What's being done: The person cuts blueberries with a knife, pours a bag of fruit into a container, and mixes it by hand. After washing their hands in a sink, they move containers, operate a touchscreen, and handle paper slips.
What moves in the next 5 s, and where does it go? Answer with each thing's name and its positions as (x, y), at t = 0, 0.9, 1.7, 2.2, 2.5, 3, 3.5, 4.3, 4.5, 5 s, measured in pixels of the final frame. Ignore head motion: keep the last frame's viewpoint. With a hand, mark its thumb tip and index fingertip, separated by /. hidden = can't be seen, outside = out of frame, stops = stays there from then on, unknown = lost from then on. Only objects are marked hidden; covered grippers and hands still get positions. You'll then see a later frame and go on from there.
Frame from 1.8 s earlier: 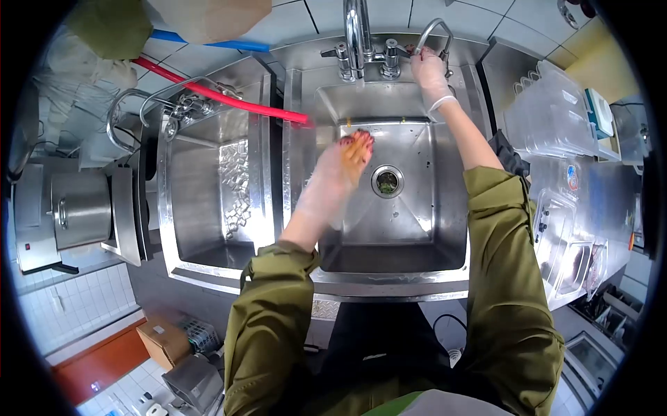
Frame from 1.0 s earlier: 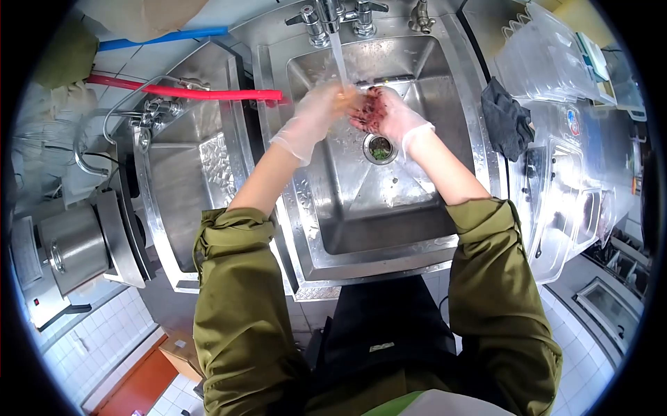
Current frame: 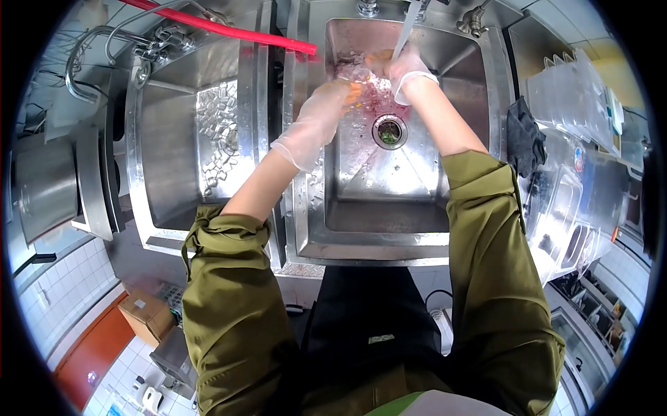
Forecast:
left hand: (350, 81)/(360, 84) (344, 79)/(354, 83) (359, 83)/(368, 86) (376, 58)/(380, 61) (389, 63)/(396, 65) (384, 62)/(389, 66) (375, 65)/(386, 69) (359, 76)/(372, 74) (374, 74)/(383, 76) (402, 61)/(409, 72)
right hand: (398, 44)/(381, 47) (377, 104)/(366, 98) (373, 61)/(373, 70) (390, 57)/(371, 50) (398, 58)/(380, 51) (398, 59)/(378, 54) (379, 63)/(369, 53) (379, 44)/(372, 40) (391, 44)/(376, 47) (401, 35)/(385, 36)

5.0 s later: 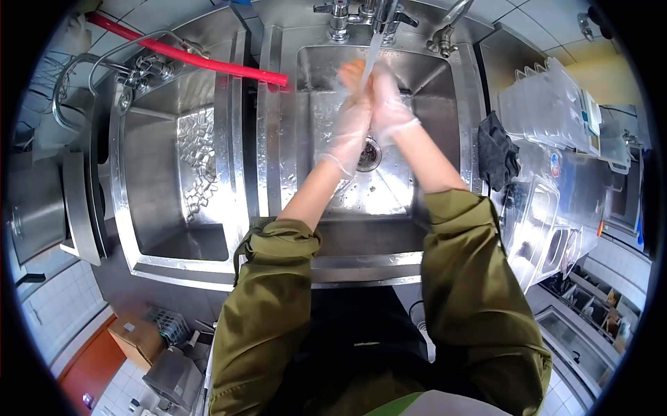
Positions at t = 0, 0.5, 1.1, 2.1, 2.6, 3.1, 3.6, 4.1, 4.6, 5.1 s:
clear notched plastic lid: hidden hidden hidden hidden hidden hidden hidden (570, 122) (573, 258) (555, 254)
left hand: (369, 90)/(377, 99) (362, 116)/(352, 119) (319, 100)/(360, 96) unknown
right hand: (368, 63)/(353, 64) (414, 18)/(415, 17) (390, 83)/(367, 80) unknown

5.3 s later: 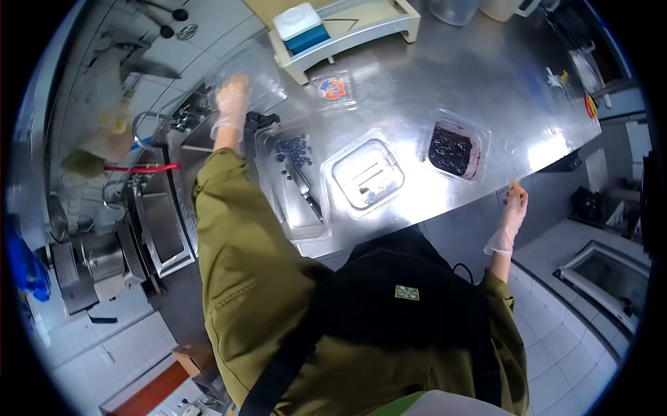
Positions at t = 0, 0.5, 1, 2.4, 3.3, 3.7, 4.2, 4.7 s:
clear tub with a few cut blueberries: (367, 177) (367, 177) (367, 177) (202, 320) (168, 364) (151, 353) (143, 360) (155, 375)
clear tub of dark purple fruit: (455, 149) (455, 149) (455, 149) (340, 228) (144, 309) (129, 314) (125, 326) (135, 351)
clear notched plastic lid: (366, 174) (366, 174) (366, 174) (196, 321) (166, 365) (149, 354) (142, 361) (154, 376)
clear notched plastic lid: (248, 75) (454, 96) (462, 145) (338, 226) (139, 314) (125, 319) (123, 330) (133, 355)
left hand: (248, 89)/(242, 81) (454, 137)/(459, 135) (464, 181)/(469, 176) (203, 342)/(204, 342) (174, 371)/(175, 371) (155, 358)/(156, 359) (146, 364)/(147, 365) (157, 377)/(157, 377)
right hand: (516, 188)/(513, 185) (507, 176)/(502, 173) (502, 160)/(495, 160) (371, 256)/(374, 235) (132, 307)/(132, 304) (121, 313)/(120, 312) (119, 327)/(119, 326) (129, 352)/(129, 351)

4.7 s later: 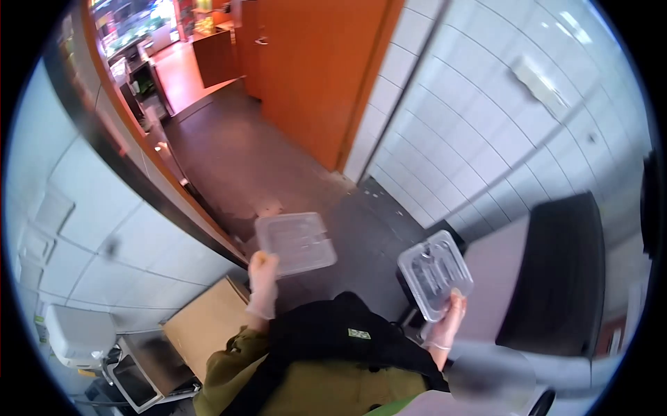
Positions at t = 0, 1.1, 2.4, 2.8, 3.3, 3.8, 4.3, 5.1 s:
clear tub with a few cut blueberries: (297, 245) (180, 68) (57, 151) (39, 194) (21, 220) hidden hidden hidden
clear tub of dark purple fruit: (431, 278) (232, 42) (66, 122) (40, 159) (21, 194) hidden hidden hidden
clear notched plastic lid: (296, 242) (179, 66) (56, 150) (37, 194) hidden hidden hidden hidden
clear notched plastic lid: (435, 275) (231, 39) (67, 123) (41, 160) (22, 196) hidden hidden hidden
left hand: (274, 255)/(271, 260) (174, 70)/(173, 72) (56, 147)/(57, 147) (36, 189)/(36, 188) unknown
right hand: (453, 293)/(456, 287) (241, 35)/(241, 36) (68, 114)/(69, 115) (41, 150)/(42, 152) (21, 188)/(22, 189) unknown

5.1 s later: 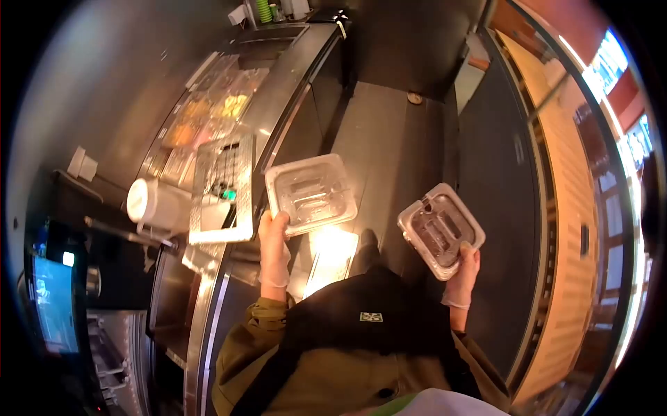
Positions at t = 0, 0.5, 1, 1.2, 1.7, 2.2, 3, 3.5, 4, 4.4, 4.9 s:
clear tub with a few cut blueberries: (312, 197) (291, 89) (295, 48) (295, 44) (297, 43) (297, 43) (297, 43) (297, 43) (297, 49) (279, 23) (266, 25)
clear tub of dark purple fruit: (440, 233) (371, 59) (335, 30) (323, 28) (313, 27) (310, 23) (310, 23) (310, 23) (310, 28) (287, 24) (290, 34)
clear notched plastic lid: (311, 193) (288, 83) (293, 44) (294, 40) (295, 39) (295, 39) (295, 39) (295, 39) (295, 45) (277, 20) (265, 23)
clear notched plastic lid: (442, 230) (371, 57) (335, 29) (322, 27) (311, 27) (308, 22) (308, 22) (308, 22) (308, 28) (286, 24) (289, 35)
left hand: (284, 214)/(283, 219) (279, 90)/(278, 93) (295, 49)/(295, 50) (298, 43)/(298, 47) (310, 25)/(308, 32) (318, 29)/(315, 35) (366, 37)/(364, 40) (348, 39)/(346, 41) (291, 53)/(289, 58) (275, 27)/(270, 36) (260, 29)/(258, 32)
right hand: (466, 245)/(467, 236) (387, 48)/(387, 48) (343, 16)/(341, 18) (329, 15)/(326, 16) (330, 17)/(332, 20) (345, 23)/(347, 25) (354, 25)/(354, 28) (350, 18)/(347, 20) (314, 20)/(312, 23) (293, 19)/(293, 19) (296, 28)/(299, 27)

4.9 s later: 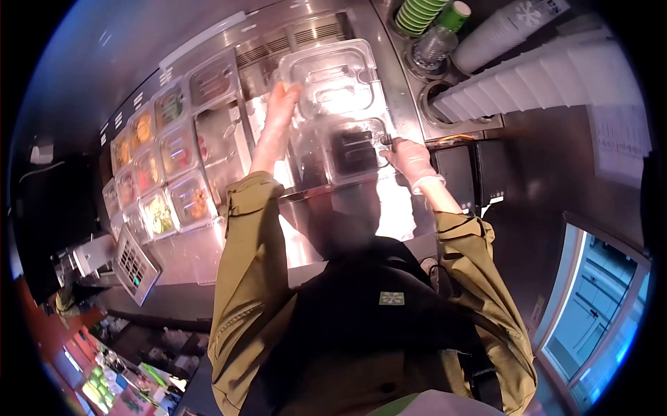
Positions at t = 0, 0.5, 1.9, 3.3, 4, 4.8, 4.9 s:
clear tub with a few cut blueberries: (328, 83) (345, 85) (238, 364) hidden hidden hidden hidden
clear notched plastic lid: (328, 79) (346, 82) (237, 363) hidden hidden hidden hidden
left hand: (298, 89)/(295, 84) (321, 87)/(316, 97) (209, 368)/(207, 348) (129, 392)/(130, 392) (104, 390)/(104, 390) (112, 376)/(112, 376) (114, 375)/(114, 376)
right hand: (383, 153)/(396, 148) (412, 172)/(416, 173) (199, 355)/(199, 342) (106, 361)/(107, 361) (91, 374)/(90, 375) (89, 366)/(89, 368) (91, 367)/(91, 369)

